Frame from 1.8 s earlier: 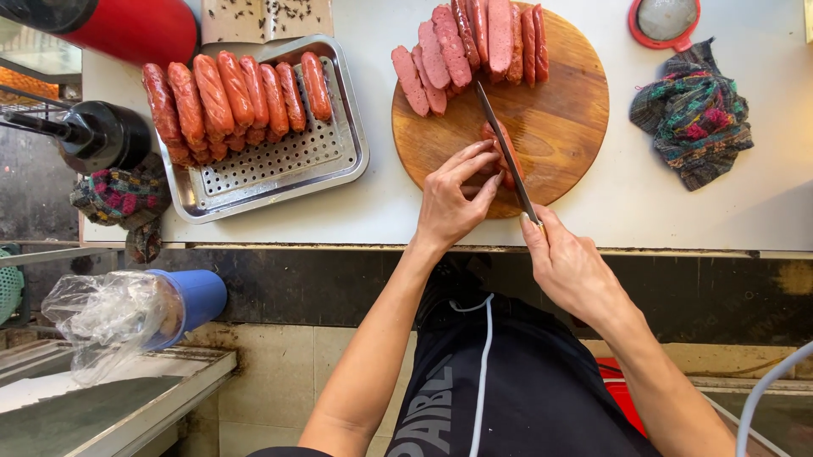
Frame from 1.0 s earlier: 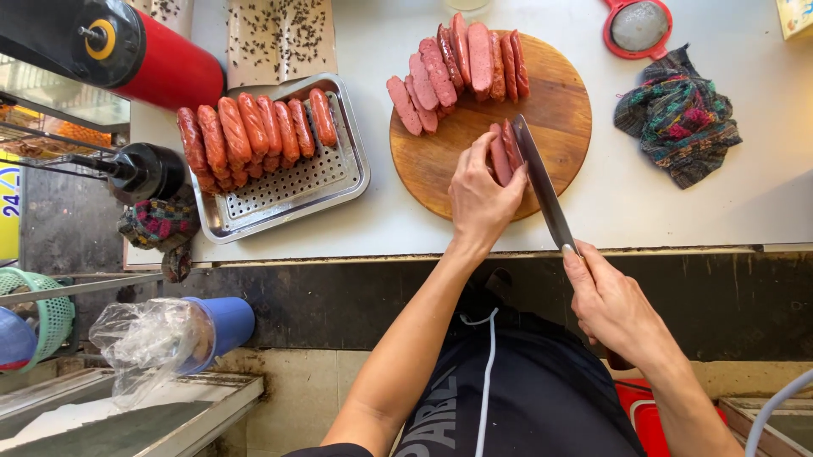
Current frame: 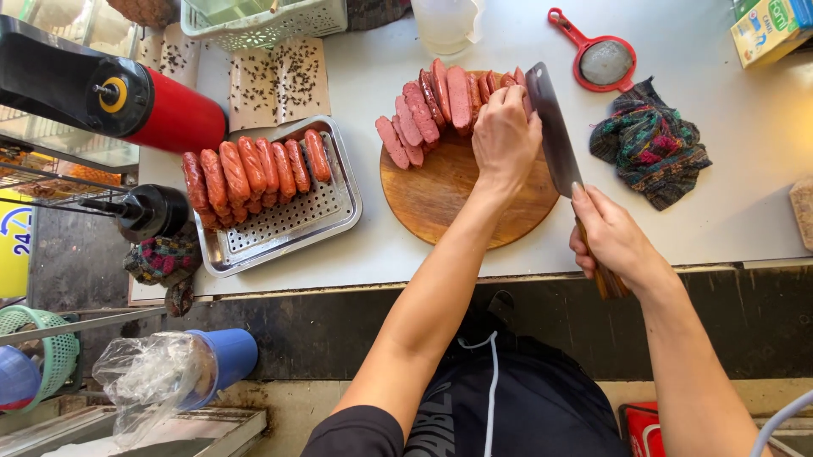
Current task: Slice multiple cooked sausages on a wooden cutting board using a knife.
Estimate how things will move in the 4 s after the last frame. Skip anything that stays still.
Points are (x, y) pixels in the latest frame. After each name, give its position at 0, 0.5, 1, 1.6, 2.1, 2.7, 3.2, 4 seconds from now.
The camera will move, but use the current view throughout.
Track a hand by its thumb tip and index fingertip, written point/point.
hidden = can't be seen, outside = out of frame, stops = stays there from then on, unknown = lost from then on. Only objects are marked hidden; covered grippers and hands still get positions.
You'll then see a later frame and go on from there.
kitchen knife with wooden handle: (564, 159) (605, 152) (607, 186) (544, 204) (538, 202) (538, 211) (538, 208) (530, 196)
cooked red sausage: (518, 96) (571, 95) stops
cooked red sausage: (318, 155) (327, 132) (468, 155) (522, 176) stops
left hand: (536, 112)/(524, 92) (378, 96)/(366, 93) (475, 156)/(460, 150) (515, 193)/(514, 168) (520, 196)/(520, 166) (518, 196)/(519, 172) stops
right hand: (574, 194)/(565, 214) (614, 186)/(602, 205) (612, 238)/(600, 249) (555, 251)/(561, 237) (552, 254)/(558, 241) (554, 267)/(559, 254) (551, 266)/(556, 251) (542, 251)/(549, 236)

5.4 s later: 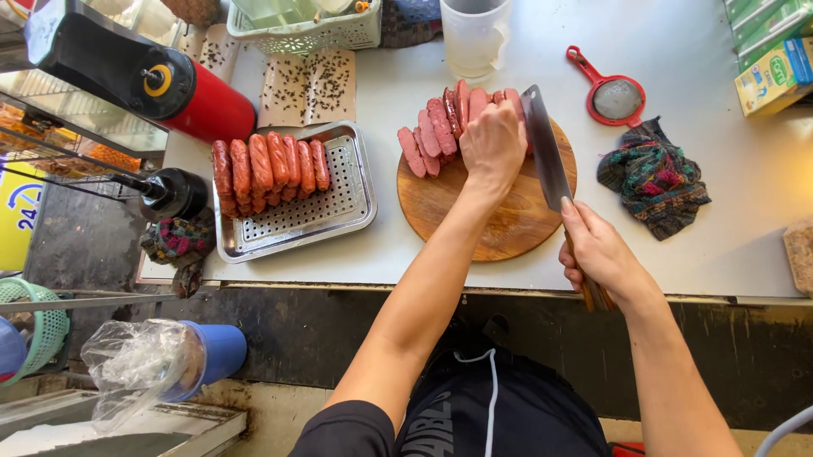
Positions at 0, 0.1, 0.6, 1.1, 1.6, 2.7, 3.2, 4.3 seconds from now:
kitchen knife with wooden handle: (553, 171) (573, 173) (656, 148) (610, 79) stops
cooked red sausage: (513, 112) (522, 111) (524, 62) stops
perforated steel tray of sausages: (323, 135) (323, 135) (323, 135) (323, 135) (342, 152) (315, 76) (291, 28) (375, 135)
left hand: (524, 122)/(510, 113) (530, 125)/(514, 118) (293, 190)/(306, 188) (244, 184)/(235, 181) (256, 192)/(248, 191) (148, 88)/(172, 128) (119, 49)/(135, 91) (243, 131)/(273, 155)
right hand: (564, 207)/(553, 226) (579, 213)/(565, 226) (642, 216)/(668, 190) (402, 161)/(419, 142) (414, 157)/(435, 149) (422, 57)/(433, 83) outside/(395, 48) (464, 127)/(451, 151)

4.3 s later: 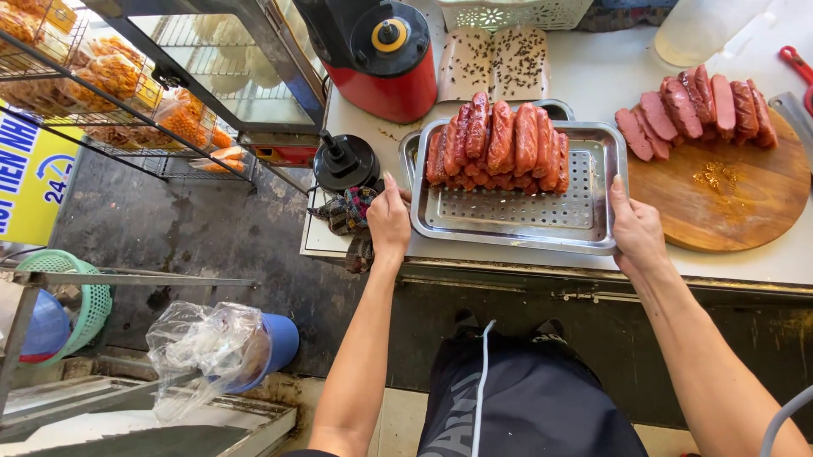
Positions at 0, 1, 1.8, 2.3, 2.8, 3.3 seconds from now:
perforated steel tray of sausages: (517, 185) (562, 186) (549, 184) (538, 174) (517, 173) (503, 177)
solid steel drip tray: (483, 142) (431, 250) (388, 334) (382, 328) (364, 328) (351, 312)
left hand: (393, 177)/(409, 201) (356, 288)/(356, 293) (317, 393)/(314, 391) (315, 397)/(311, 394) (294, 399)/(290, 394) (282, 389)/(278, 387)
right hand: (621, 183)/(597, 203) (664, 200)/(641, 208) (644, 189)/(614, 200) (632, 174)/(601, 187) (605, 174)/(586, 202) (578, 183)/(594, 208)

